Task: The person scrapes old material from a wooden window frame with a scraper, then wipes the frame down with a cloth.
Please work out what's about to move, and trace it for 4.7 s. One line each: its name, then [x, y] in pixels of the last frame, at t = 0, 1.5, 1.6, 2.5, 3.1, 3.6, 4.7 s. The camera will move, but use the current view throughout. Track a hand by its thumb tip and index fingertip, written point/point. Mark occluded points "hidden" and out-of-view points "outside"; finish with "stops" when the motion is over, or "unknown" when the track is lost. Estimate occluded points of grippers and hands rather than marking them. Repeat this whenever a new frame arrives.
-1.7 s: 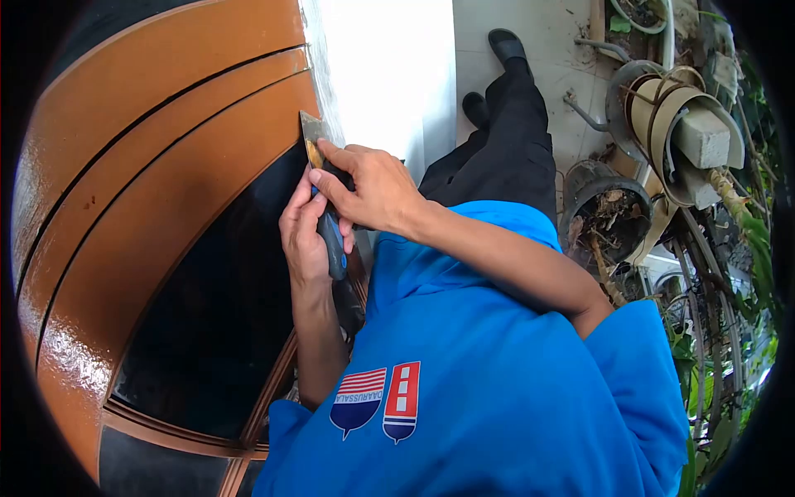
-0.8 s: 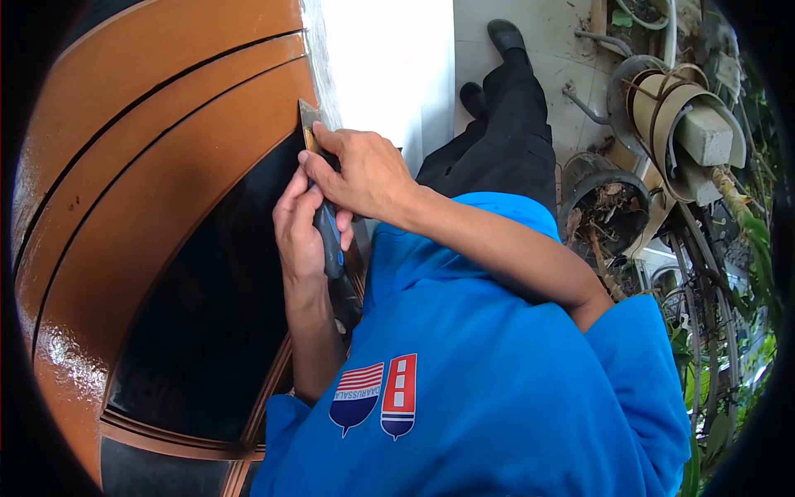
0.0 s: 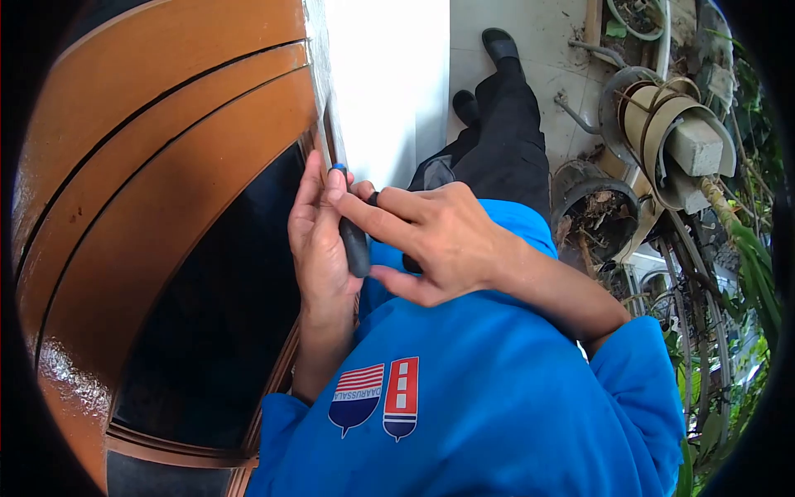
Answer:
scraper with black and blue handle: [340, 180] [322, 150] [324, 152] [333, 144] [308, 214] [293, 250] [329, 268]
dark gray cloth: [432, 178] [421, 159] [424, 160] [424, 156] [410, 213] [373, 139] [363, 215]
left hand: [329, 176]/[322, 151] [294, 176]/[305, 149] [297, 176]/[305, 149] [333, 168]/[320, 140] [289, 204]/[297, 159] [283, 262]/[270, 189] [319, 288]/[315, 226]
right hand: [386, 267]/[343, 198] [314, 233]/[337, 154] [318, 232]/[339, 152] [320, 219]/[343, 145] [387, 226]/[381, 170] [334, 173]/[319, 142] [357, 232]/[334, 205]

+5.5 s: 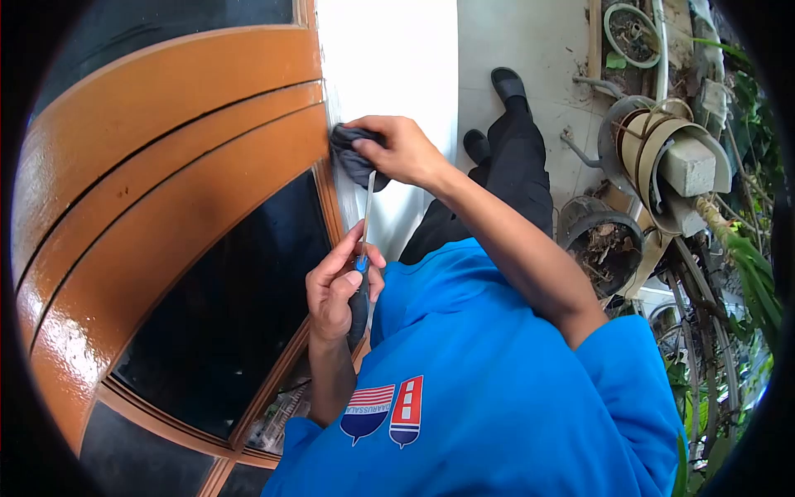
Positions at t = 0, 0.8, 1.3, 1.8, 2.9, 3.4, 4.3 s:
scraper with black and blue handle: [361, 261] [349, 136] [344, 135] [354, 124] [353, 122] [350, 100] [353, 95]
dark gray cloth: [358, 155] [431, 170] [416, 170] [414, 218] [422, 219] [425, 197] [427, 195]
left hand: [354, 272]/[360, 218] [349, 129]/[354, 108] [342, 128]/[356, 127] [358, 120]/[369, 123] [355, 114]/[366, 121] [353, 93]/[363, 100] [354, 87]/[363, 94]
right hand: [359, 147]/[347, 124] [370, 221]/[369, 145] [368, 211]/[359, 147] [401, 196]/[375, 130] [396, 191]/[373, 128] [394, 170]/[370, 107] [395, 160]/[370, 100]

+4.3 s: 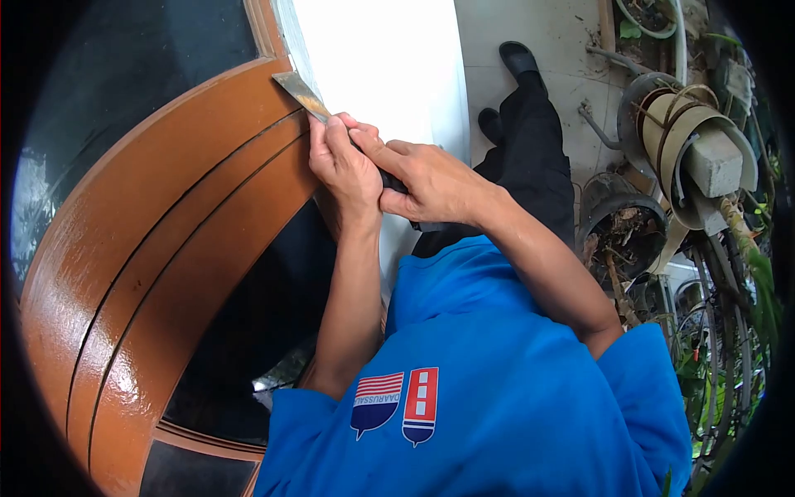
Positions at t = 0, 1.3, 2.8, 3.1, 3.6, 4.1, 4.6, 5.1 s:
scraper with black and blue handle: [335, 127] [334, 137] [326, 116] [331, 124] [343, 147] [323, 145] [284, 128] [282, 114]
dark gray cloth: [426, 225] [421, 234] [418, 212] [424, 218] [436, 241] [408, 265] [323, 278] [312, 254]
left hand: [336, 117]/[347, 122] [334, 127]/[346, 133] [328, 109]/[340, 114] [333, 117]/[346, 124] [336, 134]/[343, 121] [354, 156]/[297, 131] [317, 135]/[273, 118] [306, 125]/[279, 107]
right hand: [391, 191]/[355, 128] [383, 205]/[353, 140] [382, 186]/[346, 124] [387, 192]/[351, 132] [396, 211]/[360, 141] [351, 211]/[335, 161] [258, 202]/[310, 171] [262, 189]/[293, 174]

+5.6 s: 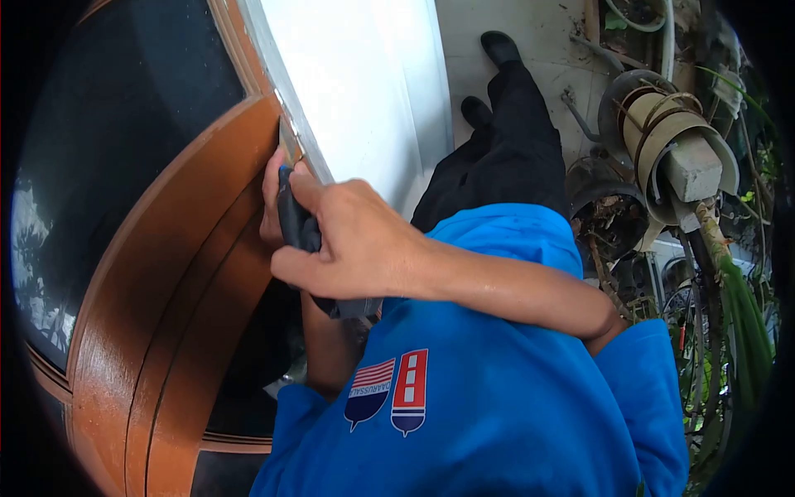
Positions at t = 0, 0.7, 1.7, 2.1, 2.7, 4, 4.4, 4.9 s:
scraper with black and blue handle: [286, 174] [285, 170] [264, 140] [269, 158] [290, 291] [218, 433] [215, 428] [227, 425]
dark gray cloth: [342, 298] [348, 295] [331, 276] [340, 238] [178, 126] [60, 207] [38, 329] [93, 31]
left hand: [298, 168]/[285, 150] [300, 172]/[289, 146] [285, 128]/[272, 114] [285, 146]/[264, 130] [301, 277]/[274, 263] [215, 412]/[187, 418] [220, 415]/[181, 414] [227, 409]/[196, 410]
right hand: [289, 250]/[312, 225] [297, 248]/[323, 227] [269, 216]/[299, 192] [275, 250]/[285, 177] [203, 108]/[166, 96] [82, 182]/[43, 231] unknown

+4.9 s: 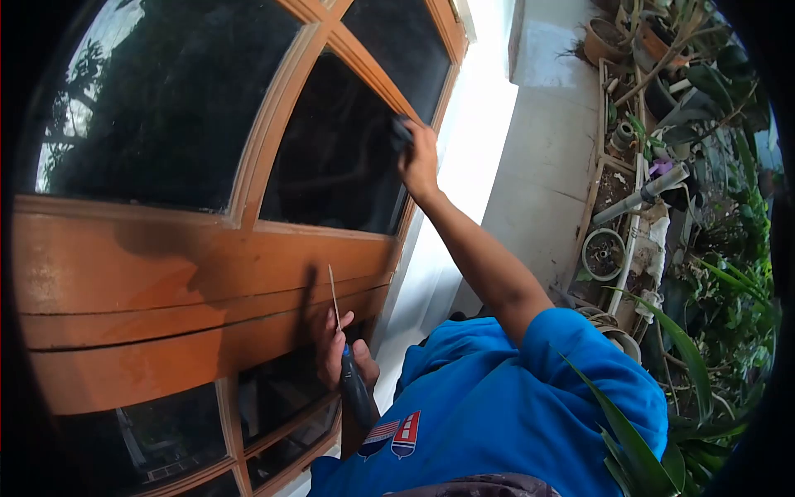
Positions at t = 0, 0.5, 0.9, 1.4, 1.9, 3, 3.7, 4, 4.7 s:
scraper with black and blue handle: [345, 350] [352, 353] [346, 365] [340, 368] [332, 379] [328, 384] [347, 367] stops
dark gray cloth: [402, 134] [333, 40] [414, 105] [261, 123] [282, 216] [426, 143] [398, 226] [428, 189] [417, 185]
left hand: [358, 341]/[339, 328] [366, 344]/[347, 335] [359, 355]/[342, 346] [355, 359]/[336, 351] [346, 369]/[326, 362] [339, 381]/[321, 368] [360, 364]/[344, 348] [358, 364]/[341, 347] [364, 361]/[353, 346]
right hand: [405, 142]/[403, 120] [332, 52]/[345, 20] [410, 104]/[416, 88] [292, 139]/[262, 120] [305, 231]/[267, 218] [424, 153]/[430, 133] [406, 233]/[398, 211] [429, 181]/[435, 172] [420, 189]/[423, 182]

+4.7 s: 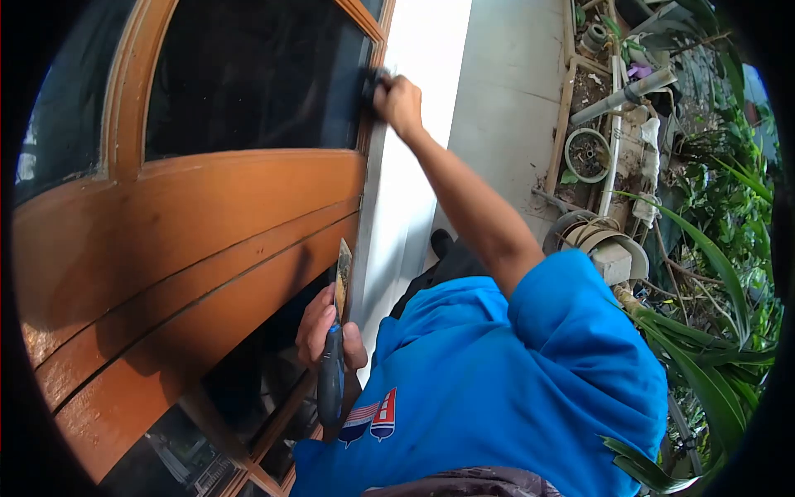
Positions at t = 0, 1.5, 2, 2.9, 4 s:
scraper with black and blue handle: [334, 331] [359, 208] [372, 265] [333, 284] [332, 367]
dark gray cloth: [373, 89] [376, 80] [368, 118] [365, 158] [173, 111]
left hand: [351, 322]/[330, 306] [374, 207]/[367, 183] [385, 263]/[379, 238] [344, 283]/[336, 259] [350, 351]/[336, 336]
right hand: [378, 92]/[380, 85] [386, 73]/[384, 69] [378, 124]/[375, 119] [368, 158]/[358, 149] [209, 72]/[176, 65]

